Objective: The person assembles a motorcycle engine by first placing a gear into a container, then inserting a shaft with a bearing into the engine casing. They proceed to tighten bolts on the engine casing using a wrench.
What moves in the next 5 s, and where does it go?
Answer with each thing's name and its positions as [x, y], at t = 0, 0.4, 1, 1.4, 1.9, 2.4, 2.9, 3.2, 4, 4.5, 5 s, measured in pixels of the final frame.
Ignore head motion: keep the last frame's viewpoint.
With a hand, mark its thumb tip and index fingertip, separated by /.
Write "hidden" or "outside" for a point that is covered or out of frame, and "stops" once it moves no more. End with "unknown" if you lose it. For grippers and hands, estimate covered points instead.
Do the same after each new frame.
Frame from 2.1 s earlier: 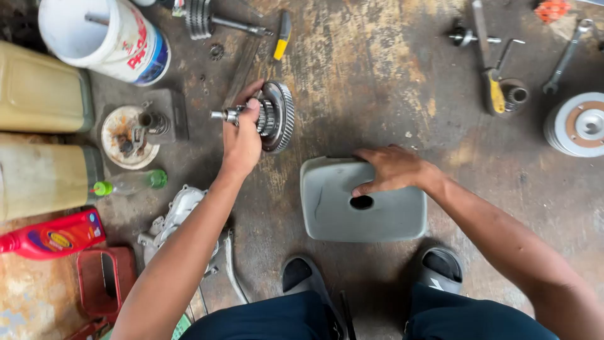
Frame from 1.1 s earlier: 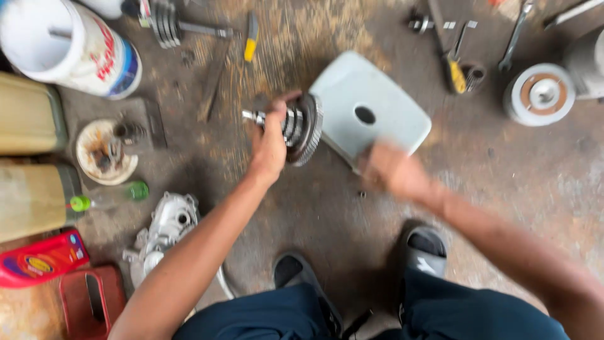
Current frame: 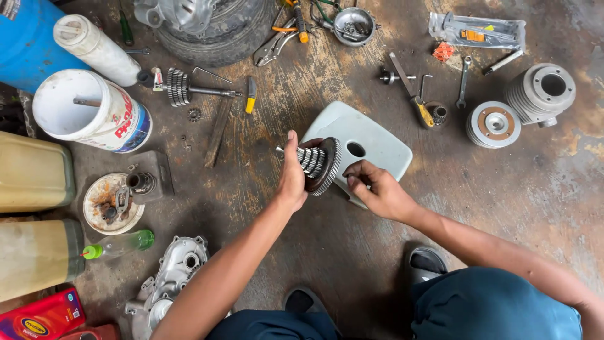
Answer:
steel gear cluster: [319, 163] [313, 165] [334, 139] [359, 112] [360, 104] [355, 117] [348, 127] [366, 125] stops
steel shaft with bearing: [391, 76] [391, 76] [391, 76] [391, 76] [391, 76] [369, 77] [370, 51] [381, 37] [385, 44] [390, 38] [382, 42]
small metal nut: [341, 185] [339, 170] [385, 140] hidden hidden hidden hidden hidden hidden hidden hidden
left hand: [291, 131]/[322, 139] [263, 137]/[324, 141] [326, 118]/[326, 106] [338, 125]/[338, 105] [343, 140]/[329, 116] [348, 155]/[331, 120] [344, 164]/[329, 121] [324, 123]/[320, 91] [389, 72]/[372, 39] [351, 106]/[355, 75] [364, 76]/[364, 65]
right hand: [353, 183]/[348, 178] [348, 172]/[339, 167] [392, 130]/[391, 125] [402, 91]/[399, 85] [355, 96]/[357, 98] [366, 76]/[369, 75] [375, 43]/[376, 41] [386, 20]/[382, 23] [389, 35]/[385, 34] [396, 28]/[390, 26] [411, 22]/[400, 8]

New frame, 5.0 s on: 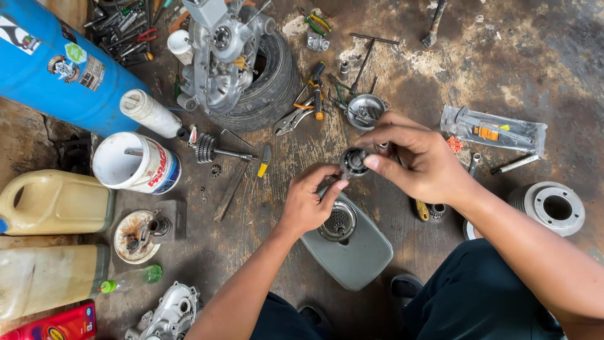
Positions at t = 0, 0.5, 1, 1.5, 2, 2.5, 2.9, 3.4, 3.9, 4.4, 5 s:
steel shaft with bearing: [354, 163] [343, 175] [345, 180] [343, 181] [338, 188] [335, 192] [335, 195] [336, 192] [341, 186] stops
small metal nut: hidden [394, 154] [381, 165] [378, 171] [373, 186] [362, 193] [366, 200] [367, 195] [377, 180] stops
left hand: [343, 182]/[345, 172] [312, 194]/[312, 182] [309, 196]/[312, 188] [307, 196]/[310, 188] [301, 193]/[306, 186] [299, 191]/[309, 187] [296, 191]/[307, 188] [297, 190]/[306, 186] [302, 198]/[306, 187] stops
right hand: [368, 162]/[360, 149] [394, 163]/[389, 149] [385, 172]/[381, 163] [382, 177]/[379, 170] [376, 196]/[381, 185] [369, 209]/[364, 186] [374, 201]/[361, 196] [373, 201]/[366, 188] [382, 189]/[378, 178] [383, 188]/[377, 179] [384, 188]/[373, 174]

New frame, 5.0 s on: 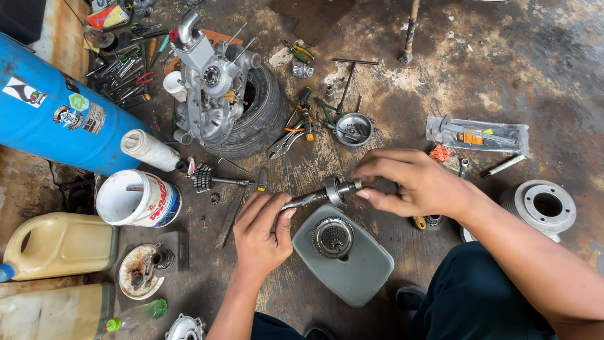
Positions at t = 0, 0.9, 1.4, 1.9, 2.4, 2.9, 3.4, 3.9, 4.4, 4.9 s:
small metal nut: [358, 184] [353, 197] [353, 196] [355, 196] [356, 194] [356, 190] [356, 187] [354, 185] stops
right hand: [366, 191]/[355, 179] [359, 205]/[354, 193] [357, 201]/[353, 189] [357, 197]/[353, 192] [361, 197]/[356, 188] [360, 193]/[358, 185] [363, 201]/[361, 179] [358, 195]/[355, 179] stops

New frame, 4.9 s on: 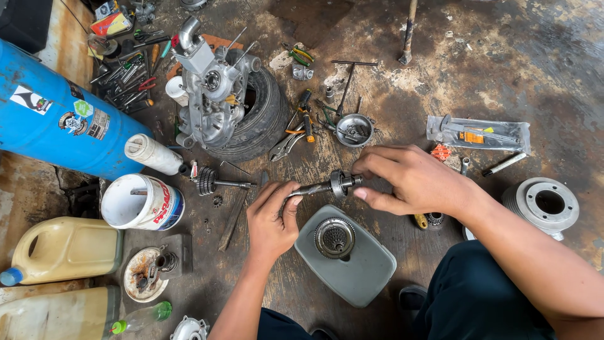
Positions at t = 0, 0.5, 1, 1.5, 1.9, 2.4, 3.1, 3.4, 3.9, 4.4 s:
right hand: [361, 190]/[361, 177] [362, 188]/[367, 181] [363, 179]/[368, 181] [363, 184]/[369, 187] [363, 184]/[367, 184] [360, 187]/[367, 184] [361, 188]/[366, 181] [361, 187]/[368, 182] [360, 189]/[365, 177] [359, 191]/[365, 176]

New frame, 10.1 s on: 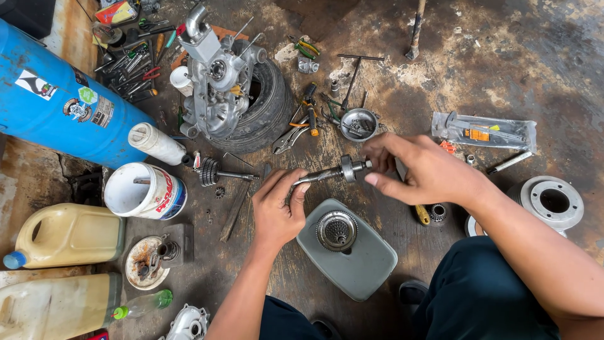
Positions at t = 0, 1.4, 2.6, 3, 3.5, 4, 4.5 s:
small metal nut: [368, 164] [369, 158] [372, 156] stops
right hand: [373, 179]/[368, 159] [378, 166]/[375, 155] [377, 169]/[371, 153] [378, 166]/[373, 155] stops

